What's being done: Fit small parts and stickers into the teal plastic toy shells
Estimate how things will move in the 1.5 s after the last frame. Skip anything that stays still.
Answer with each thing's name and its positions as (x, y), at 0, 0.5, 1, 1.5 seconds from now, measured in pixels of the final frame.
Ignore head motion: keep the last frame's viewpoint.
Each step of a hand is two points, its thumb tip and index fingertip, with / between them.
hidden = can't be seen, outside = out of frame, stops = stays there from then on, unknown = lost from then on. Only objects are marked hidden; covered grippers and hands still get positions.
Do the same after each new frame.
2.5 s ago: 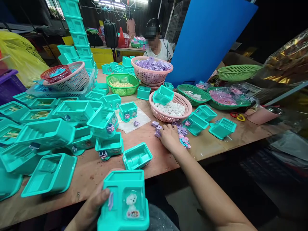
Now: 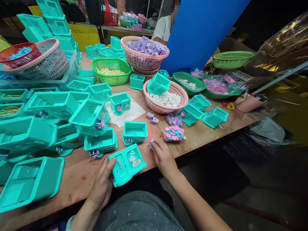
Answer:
teal toy shell with white character sticker: (127, 164) (122, 168) stops
small purple plastic part: (152, 144) (145, 149) (129, 168) (131, 170)
left hand: (114, 156)/(118, 151) (109, 163)/(114, 158) (119, 166)/(118, 161) (123, 169)/(118, 163)
right hand: (153, 149)/(148, 143) (144, 153)/(147, 149) (129, 175)/(131, 169) (130, 175)/(134, 173)

